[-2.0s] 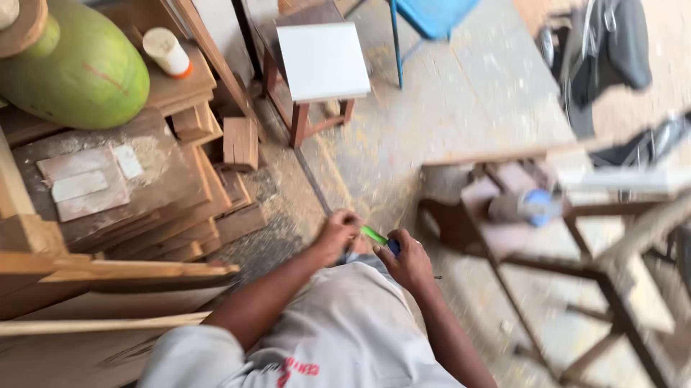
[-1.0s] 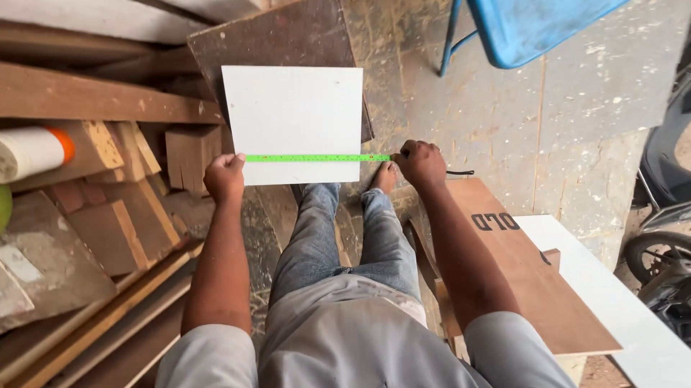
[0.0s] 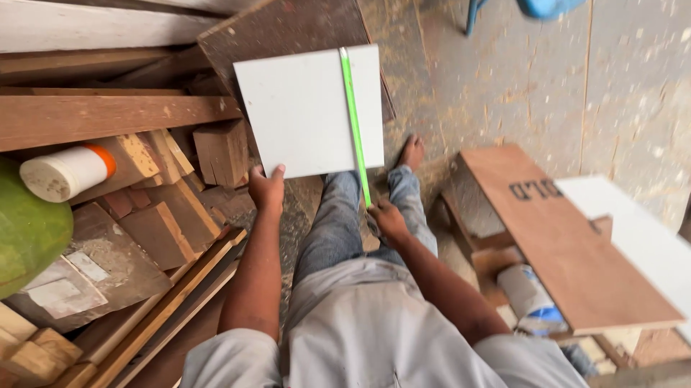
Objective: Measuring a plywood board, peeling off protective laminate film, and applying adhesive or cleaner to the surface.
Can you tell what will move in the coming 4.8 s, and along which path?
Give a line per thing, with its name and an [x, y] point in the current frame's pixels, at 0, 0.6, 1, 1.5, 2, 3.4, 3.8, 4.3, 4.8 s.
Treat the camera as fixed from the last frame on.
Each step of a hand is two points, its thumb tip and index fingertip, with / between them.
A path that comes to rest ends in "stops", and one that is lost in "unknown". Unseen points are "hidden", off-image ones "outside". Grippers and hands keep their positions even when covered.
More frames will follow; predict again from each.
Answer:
tape measure with green blade: [374, 213] [371, 215] [335, 198] [269, 171] [268, 186] [257, 228] [278, 256] [346, 272] [348, 260]
square white laminated board: [313, 112] [313, 112] [313, 112] [315, 114] [324, 125] [340, 133] [334, 138] [323, 146] [330, 131]
left hand: [282, 166]/[265, 165] [280, 169]/[264, 169] [337, 171]/[348, 178] [259, 142]/[260, 145] [260, 152]/[266, 158] [281, 186]/[284, 193] [300, 205]/[306, 210] [363, 222]/[371, 228] [359, 210]/[362, 213]
right hand: [369, 205]/[370, 211] [365, 204]/[364, 211] [343, 190]/[346, 182] [373, 141]/[384, 132] [375, 142]/[375, 135] [376, 178]/[379, 171] [369, 183]/[367, 190] [364, 188]/[361, 203] [400, 152]/[398, 160]

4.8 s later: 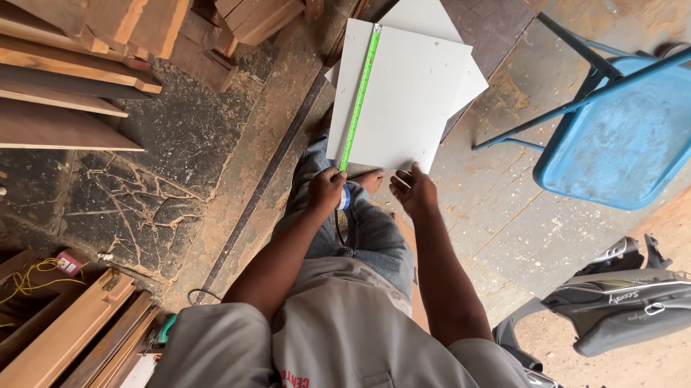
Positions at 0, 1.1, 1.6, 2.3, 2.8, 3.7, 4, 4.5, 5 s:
tape measure with green blade: [341, 196] [337, 154] [396, 163] [476, 175] hidden hidden hidden hidden hidden
square white laminated board: [396, 96] [432, 114] [523, 257] [501, 328] outside outside outside outside outside
left hand: [346, 173]/[342, 178] [317, 128]/[322, 137] [405, 80]/[396, 63] [515, 284]/[504, 271] [600, 380]/[585, 365] outside outside outside outside
right hand: [417, 165]/[405, 169] [462, 178]/[453, 171] [474, 312]/[473, 302] [448, 368]/[446, 351] outside/[481, 373] [511, 365]/[492, 349] outside/[485, 380] outside outside

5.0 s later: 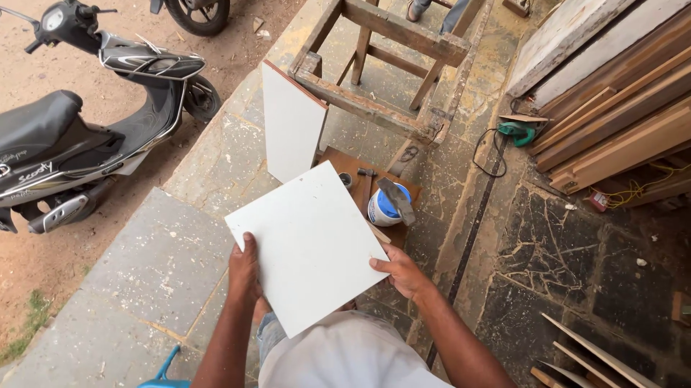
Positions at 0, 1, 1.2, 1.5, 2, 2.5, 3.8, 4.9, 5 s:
square white laminated board: [308, 247] [315, 215] [377, 192] [428, 194] [382, 198] [366, 203] stops
long brown plywood panel printed OLD: [381, 234] [381, 234] [320, 243] [346, 236] [342, 248] [332, 252] stops
left hand: [249, 232]/[258, 230] [251, 229]/[262, 224] [279, 200]/[296, 204] [331, 189]/[325, 182] [312, 206]/[314, 201] [303, 216]/[302, 209] [300, 214]/[299, 211] stops
right hand: [370, 260]/[363, 245] [347, 255]/[345, 246] [403, 243]/[401, 231] [447, 237]/[450, 226] [414, 229]/[411, 222] [399, 233]/[395, 229] [396, 238]/[395, 234] stops

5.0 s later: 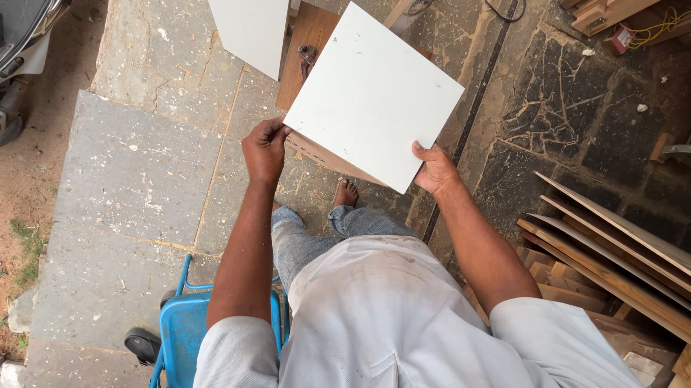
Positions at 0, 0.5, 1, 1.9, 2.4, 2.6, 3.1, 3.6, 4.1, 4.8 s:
square white laminated board: [373, 97] [370, 102] [364, 106] [355, 110] [352, 101] [349, 101] [349, 105] [351, 100] [351, 109] [482, 30]
long brown plywood panel printed OLD: [329, 158] [321, 163] [321, 169] [277, 146] [251, 133] [243, 129] [248, 137] [288, 157] [307, 166] [313, 181]
left hand: [287, 128]/[286, 122] [285, 131]/[282, 124] [291, 137]/[279, 134] [281, 138]/[281, 121] [267, 145]/[260, 130] [261, 138]/[258, 131] [259, 140]/[257, 136] [260, 137]/[256, 131] [275, 127]/[279, 116] [271, 145]/[269, 132]
right hand: [413, 141]/[408, 131] [410, 145]/[408, 133] [407, 151]/[400, 142] [377, 183]/[383, 176] [383, 182]/[389, 179] [383, 183]/[390, 179] [382, 184]/[389, 180] [380, 180]/[386, 173] [384, 176]/[386, 171] [471, 171]/[490, 145]

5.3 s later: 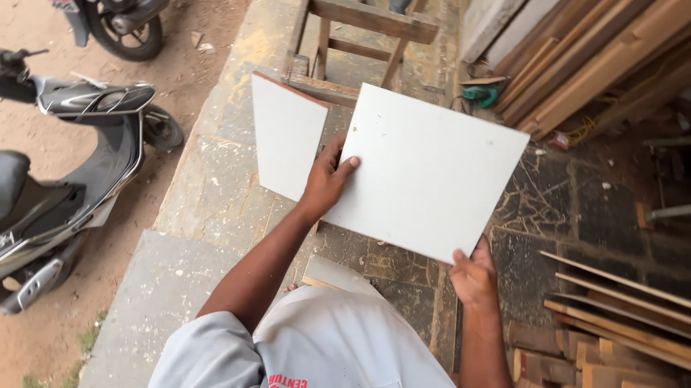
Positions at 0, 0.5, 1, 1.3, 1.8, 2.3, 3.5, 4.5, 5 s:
square white laminated board: [423, 175] [419, 196] [407, 223] [400, 236] [401, 242] [404, 240] [407, 241] [367, 220] [278, 254]
left hand: [359, 159]/[352, 135] [346, 201]/[345, 161] [340, 155]/[335, 133] [328, 167]/[326, 153] [325, 178]/[322, 169] [325, 174]/[320, 156] [325, 177]/[321, 157] [279, 174]/[277, 170] [210, 206]/[208, 221]
right hand: [455, 252]/[461, 225] [464, 238]/[464, 220] [460, 265]/[455, 238] [453, 276]/[448, 251] [452, 281]/[447, 257] [455, 287]/[449, 266] [455, 292]/[451, 268] unknown

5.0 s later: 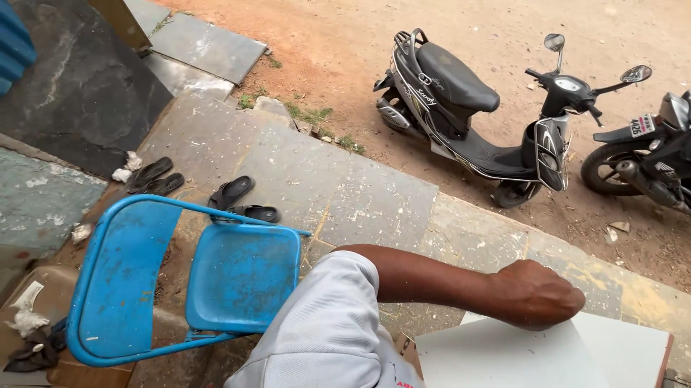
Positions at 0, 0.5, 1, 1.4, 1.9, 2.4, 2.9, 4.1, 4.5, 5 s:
square white laminated board: [507, 361] outside outside outside outside outside outside outside outside outside
left hand: [567, 307]/[548, 300] [528, 315]/[532, 305] [566, 345]/[575, 335] [585, 361]/[587, 355] [577, 364]/[570, 356] [585, 379]/[599, 368] [580, 372]/[584, 371] outside [579, 384]/[574, 386] [580, 383]/[565, 377]

